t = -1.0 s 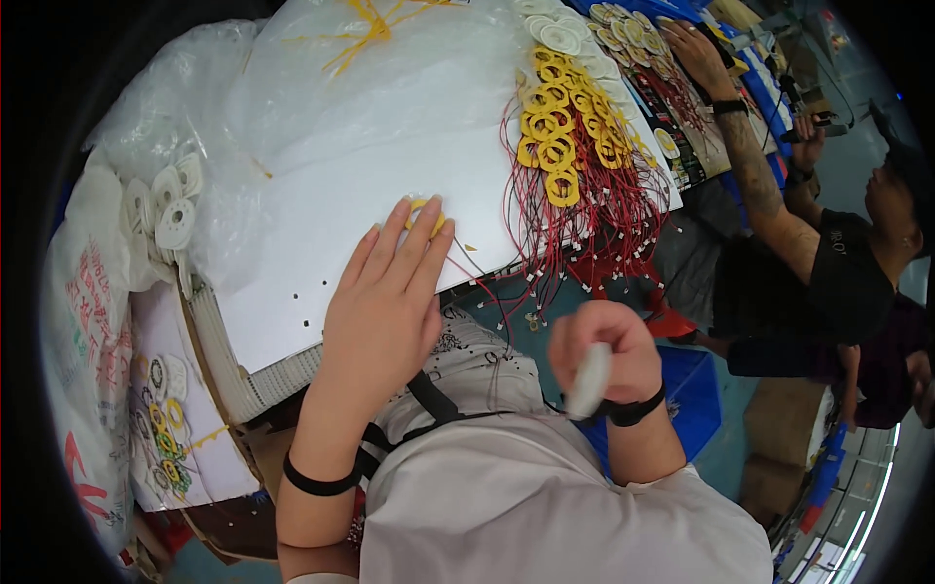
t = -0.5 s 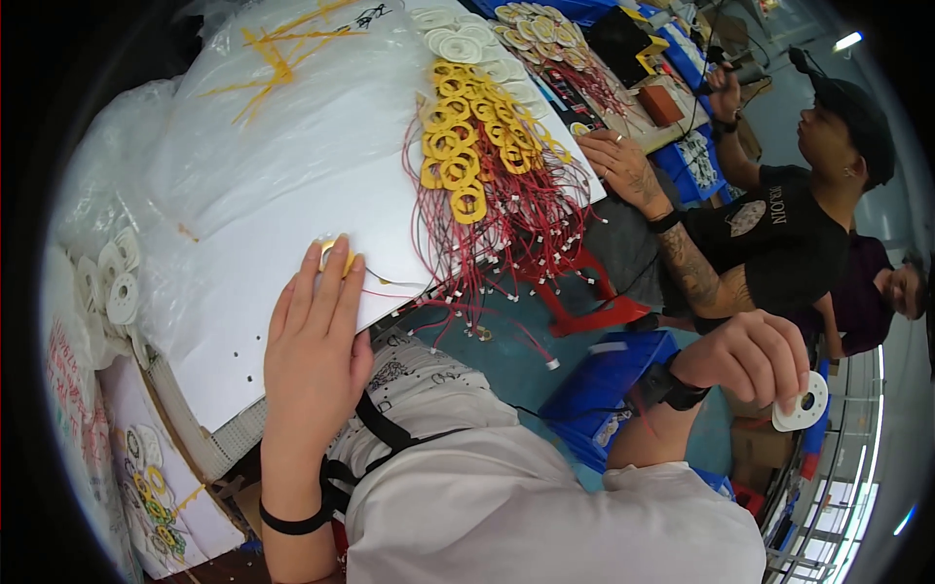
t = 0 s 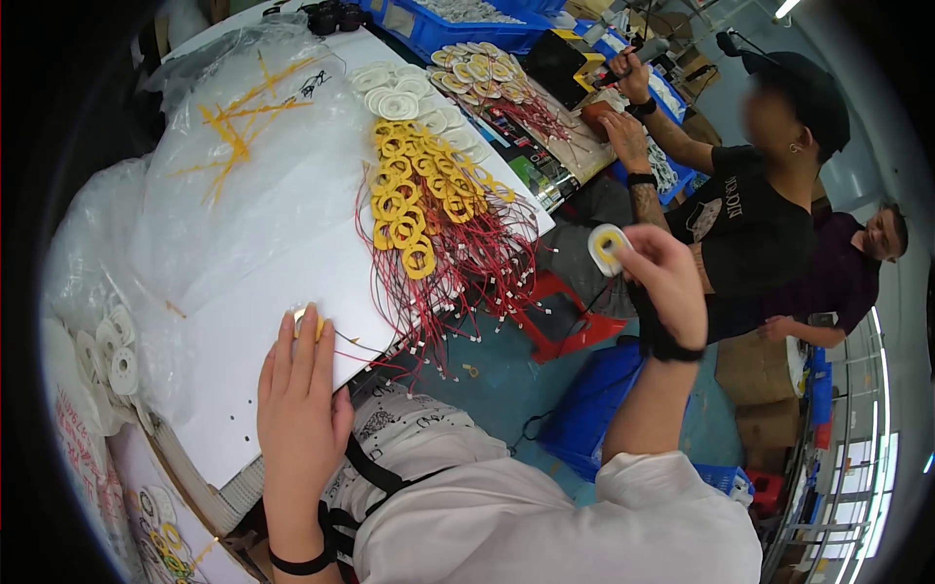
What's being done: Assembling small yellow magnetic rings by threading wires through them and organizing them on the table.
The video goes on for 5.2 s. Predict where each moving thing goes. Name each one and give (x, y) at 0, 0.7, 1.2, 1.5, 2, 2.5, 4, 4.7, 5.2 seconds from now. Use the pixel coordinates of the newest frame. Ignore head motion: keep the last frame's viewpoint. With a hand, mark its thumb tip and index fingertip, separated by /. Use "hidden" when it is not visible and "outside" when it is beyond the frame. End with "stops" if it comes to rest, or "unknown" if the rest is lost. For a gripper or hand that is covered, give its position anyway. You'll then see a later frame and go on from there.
yellow ring with wire leads: (307, 323) (307, 323) (304, 319) (303, 321) (309, 324) (311, 373) (295, 407) (296, 432) (294, 454)
white plastic disc housing: hidden hidden hidden hidden hidden hidden (110, 337) (169, 457) (274, 460)
left hand: (328, 395)/(324, 324) (341, 399)/(321, 317) (309, 395)/(262, 297) (277, 350)/(253, 287) (301, 325)/(295, 308) (292, 389)/(288, 350) (141, 365)/(128, 357) (177, 485)/(127, 414) (288, 492)/(255, 434)
right hand: (623, 252)/(622, 242) (578, 149)/(578, 149) (325, 342)/(333, 318) (320, 338)/(325, 312) (325, 340)/(332, 316) (328, 371)/(330, 364) (309, 403)/(299, 389) (309, 422)/(293, 407) (304, 439)/(291, 429)

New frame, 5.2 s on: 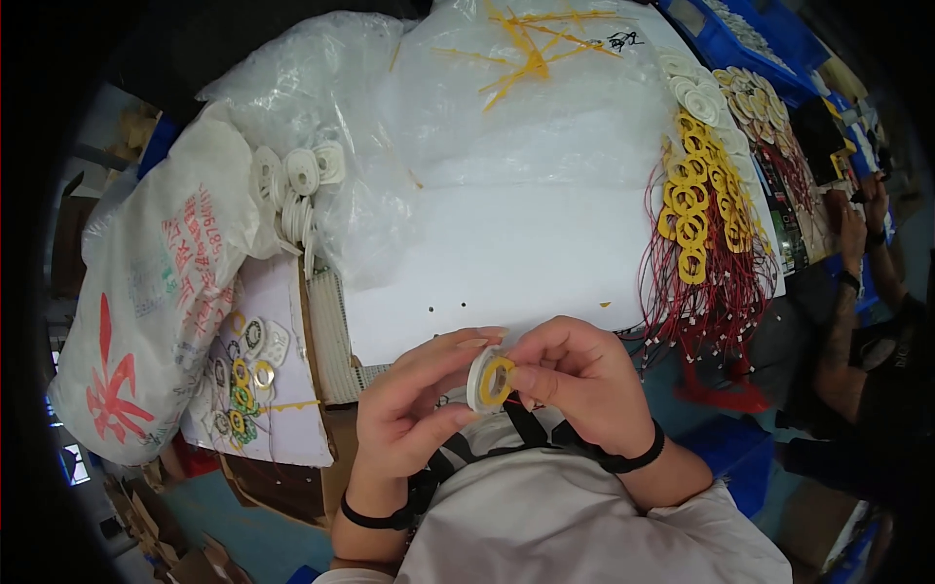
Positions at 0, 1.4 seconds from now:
yellow ring with wire leads: (497, 381) (783, 238)
white plastic disc housing: (482, 380) (782, 237)
left hand: (474, 416)/(477, 345) (468, 332)/(474, 294)
right hand: (522, 374)/(510, 356) (797, 243)/(797, 246)

